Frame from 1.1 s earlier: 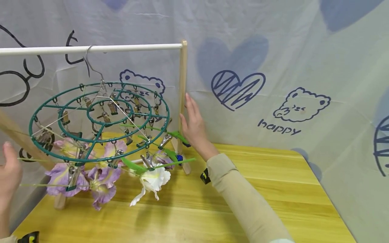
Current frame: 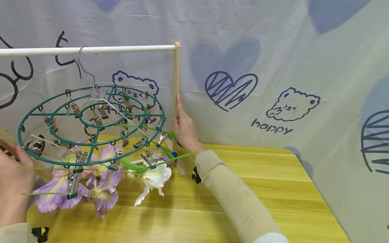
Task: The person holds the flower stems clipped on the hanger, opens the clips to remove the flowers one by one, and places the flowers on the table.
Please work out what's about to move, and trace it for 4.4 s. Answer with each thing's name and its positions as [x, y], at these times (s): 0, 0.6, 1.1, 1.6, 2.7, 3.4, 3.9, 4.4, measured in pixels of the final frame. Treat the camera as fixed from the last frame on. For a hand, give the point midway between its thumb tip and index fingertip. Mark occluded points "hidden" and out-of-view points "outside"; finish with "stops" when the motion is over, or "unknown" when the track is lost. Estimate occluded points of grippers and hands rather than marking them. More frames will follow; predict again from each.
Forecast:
wooden rack with white rail: [81, 50] [85, 50] [101, 51] [118, 52] [166, 53] [192, 54] [203, 55] [216, 56]
round green clip hanger: [93, 122] [94, 123] [109, 123] [126, 122] [170, 118] [189, 116] [197, 117] [206, 117]
pink flower: [74, 159] [70, 172] [76, 175] [86, 183] [126, 170] [155, 155] [167, 155] [173, 156]
purple flower: [61, 193] [68, 195] [79, 195] [97, 189] [137, 177] [149, 172] [153, 173] [158, 173]
purple flower: [105, 192] [116, 191] [123, 197] [137, 193] [169, 187] [184, 183] [190, 181] [199, 179]
white flower with green stem: [156, 178] [163, 172] [172, 177] [184, 176] [219, 176] [234, 174] [242, 174] [252, 172]
pale pink flower: [111, 156] [110, 160] [121, 160] [137, 158] [170, 153] [185, 152] [190, 153] [195, 154]
left hand: [14, 141] [18, 139] [26, 134] [47, 129] [102, 119] [123, 115] [133, 115] [142, 115]
right hand: [176, 108] [179, 110] [189, 112] [202, 113] [235, 116] [250, 117] [258, 119] [266, 119]

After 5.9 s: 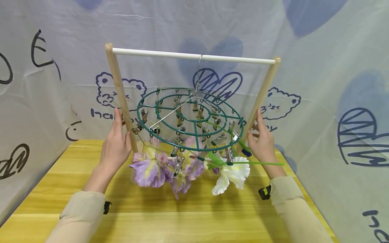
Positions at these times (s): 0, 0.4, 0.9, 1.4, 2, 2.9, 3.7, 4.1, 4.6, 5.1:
pink flower: [152, 152] [147, 150] [147, 150] [147, 150] [147, 150] [147, 150] [147, 150] [138, 156] [127, 171] [130, 169]
metal clip with green tip: [136, 130] [138, 131] [138, 131] [138, 131] [138, 131] [138, 131] [138, 134] [130, 134] [125, 134] [127, 134]
left hand: [125, 121] [122, 126] [120, 130] [126, 128] [130, 128] [131, 128] [134, 131] [126, 130] [121, 129] [123, 130]
right hand: [250, 120] [252, 124] [256, 127] [266, 125] [256, 123] [182, 155] [145, 178] [128, 190] [117, 210] [119, 203]

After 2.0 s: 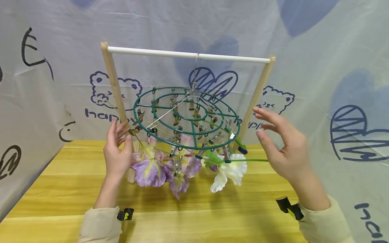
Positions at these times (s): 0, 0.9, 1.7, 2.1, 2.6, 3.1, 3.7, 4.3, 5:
pink flower: [146, 150] [146, 150] [146, 150] [136, 156] [125, 171] [128, 169] [125, 169] [121, 181] [122, 183]
metal clip with green tip: [134, 130] [134, 130] [135, 133] [127, 133] [121, 133] [123, 134] [123, 135] [126, 136] [129, 138]
left hand: [126, 128] [128, 128] [131, 131] [122, 130] [117, 129] [119, 130] [119, 131] [122, 131] [126, 133]
right hand: [253, 121] [181, 153] [144, 177] [126, 190] [116, 211] [118, 203] [130, 157] [133, 138] [132, 135]

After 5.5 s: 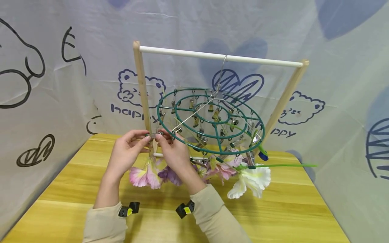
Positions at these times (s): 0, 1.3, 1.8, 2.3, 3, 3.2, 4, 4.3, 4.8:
pink flower: [145, 175] [146, 170] [142, 170] [140, 170] [139, 169] [138, 170] [136, 182] [129, 187] [116, 198]
metal clip with green tip: [153, 136] [153, 135] [153, 136] [153, 136] [155, 134] [158, 129] stops
left hand: [151, 135] [152, 142] [150, 141] [149, 140] [147, 139] [147, 138] [144, 149] [140, 152] [132, 162]
right hand: [158, 132] [159, 133] [159, 133] [159, 133] [159, 132] [159, 133] [157, 146] [159, 150] [165, 151]

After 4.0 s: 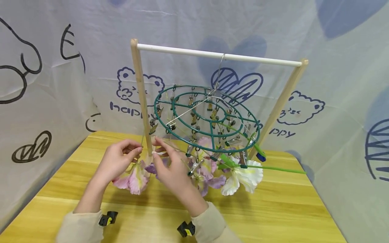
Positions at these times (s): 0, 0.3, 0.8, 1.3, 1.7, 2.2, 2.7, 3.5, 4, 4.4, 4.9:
pink flower: [132, 180] [126, 184] [112, 195] [99, 208] [93, 215] [88, 218] [89, 222] [77, 218] stops
left hand: [142, 147] [139, 151] [130, 161] [122, 175] [118, 182] [117, 185] [118, 184] [135, 153] [153, 139] [165, 132] [169, 124]
right hand: [155, 144] [157, 148] [163, 149] [166, 147] [170, 143] [173, 137] [175, 134] [178, 131] [176, 128] stops

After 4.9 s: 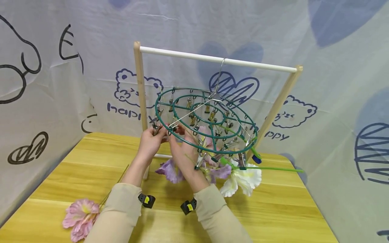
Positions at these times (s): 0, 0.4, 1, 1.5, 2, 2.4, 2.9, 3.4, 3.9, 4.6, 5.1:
purple flower: [171, 171] [170, 173] [165, 175] [165, 176] [166, 176] [166, 176] [166, 175] [164, 178] [163, 183] [162, 197] [156, 208]
left hand: [168, 126] [169, 125] [169, 125] [169, 126] [168, 127] [168, 127] [167, 127] [167, 128] [167, 134] [167, 143] [167, 153]
right hand: [174, 127] [173, 128] [171, 129] [172, 131] [173, 132] [173, 132] [174, 132] [175, 133] [177, 133] [178, 134] [180, 135]

